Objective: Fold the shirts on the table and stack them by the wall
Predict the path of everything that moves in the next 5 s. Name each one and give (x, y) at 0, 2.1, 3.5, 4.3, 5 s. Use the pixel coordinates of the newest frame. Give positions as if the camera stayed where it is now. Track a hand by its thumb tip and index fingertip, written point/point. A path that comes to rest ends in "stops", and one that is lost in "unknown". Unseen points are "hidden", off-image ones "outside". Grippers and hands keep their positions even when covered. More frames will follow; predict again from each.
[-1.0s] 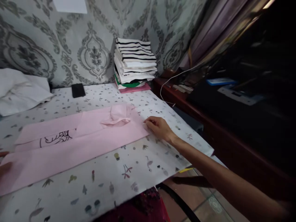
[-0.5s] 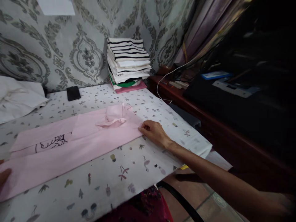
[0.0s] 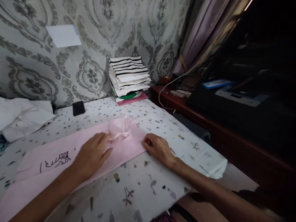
pink shirt: (76, 157) (94, 150) (92, 152) (88, 155) (89, 155)
right hand: (145, 143)/(146, 144) (123, 135)/(122, 133) (107, 153)/(108, 155) (104, 168)/(104, 172) (102, 177)/(104, 178)

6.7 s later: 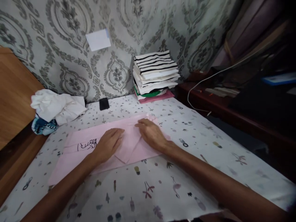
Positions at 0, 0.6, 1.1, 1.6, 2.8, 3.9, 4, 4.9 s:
pink shirt: (104, 139) (102, 148) (103, 145) (101, 145) (120, 143) (130, 139) stops
left hand: (122, 139)/(125, 133) (127, 140)/(124, 128) (128, 136)/(124, 125) (128, 135)/(123, 124) (71, 136)/(68, 137) (118, 120)/(117, 120) (117, 122)/(117, 119) (118, 118)/(118, 118)
right hand: (141, 128)/(136, 125) (132, 137)/(136, 125) (135, 122)/(141, 116) (143, 135)/(143, 125) (59, 176)/(57, 176) (122, 146)/(123, 148) (121, 150)/(121, 148) (126, 153)/(122, 147)

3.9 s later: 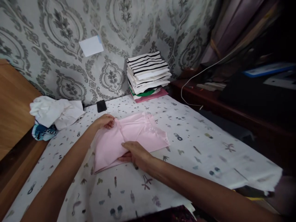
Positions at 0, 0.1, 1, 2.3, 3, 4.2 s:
left hand: (116, 120)/(115, 120) (114, 122)/(115, 120) (115, 119)/(115, 118) (100, 124)/(100, 125) (118, 161)/(117, 159) (91, 142)/(90, 140)
right hand: (120, 144)/(121, 146) (120, 147)/(119, 146) (124, 150)/(120, 145) (119, 121)/(117, 119) (123, 138)/(123, 141) (110, 137)/(114, 128)

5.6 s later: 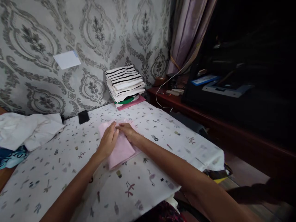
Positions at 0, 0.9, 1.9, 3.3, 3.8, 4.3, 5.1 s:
pink shirt: (120, 145) (128, 137) (127, 142) (125, 141) (127, 143) (127, 143) (126, 140)
left hand: (118, 129)/(117, 122) (129, 140)/(126, 130) (108, 122)/(109, 120) (116, 169)/(119, 172) (120, 131)/(118, 125) (124, 140)/(122, 129) (113, 146)/(114, 144)
right hand: (116, 127)/(114, 128) (132, 123)/(130, 122) (120, 124)/(120, 121) (119, 125)/(119, 122) (120, 125)/(119, 121) (120, 125)/(119, 122) (117, 126)/(116, 124)

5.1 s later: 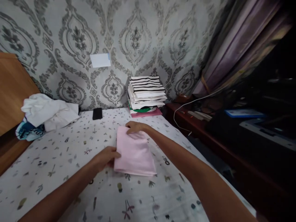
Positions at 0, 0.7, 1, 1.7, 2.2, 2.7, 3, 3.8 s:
pink shirt: (134, 152) (132, 132) (148, 88) (148, 83) (150, 84) (148, 84) stops
white shirt with plaid letters: (38, 109) (38, 109) (38, 109) (38, 109) (38, 109) (45, 105) (42, 101) (89, 135)
left hand: (121, 155)/(121, 152) (121, 128)/(118, 126) (137, 85)/(135, 82) (140, 79)/(139, 72) (142, 91)/(142, 87) (58, 114)/(59, 111) (46, 107)/(48, 106) (51, 113)/(52, 113)
right hand: (128, 133)/(127, 131) (146, 118)/(146, 120) (163, 81)/(161, 83) (156, 76)/(156, 73) (145, 84)/(146, 79) unknown

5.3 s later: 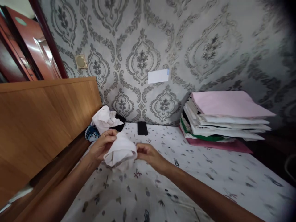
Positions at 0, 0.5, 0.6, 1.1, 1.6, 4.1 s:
white shirt with plaid letters: (121, 152) (174, 159) (178, 166) outside hidden (167, 185)
left hand: (117, 138)/(114, 138) (127, 117)/(125, 118) unknown
right hand: (132, 154)/(136, 155) (180, 124)/(186, 127) (181, 123)/(188, 126) (182, 179)/(182, 176) (216, 215)/(182, 185) (176, 135)/(175, 130)

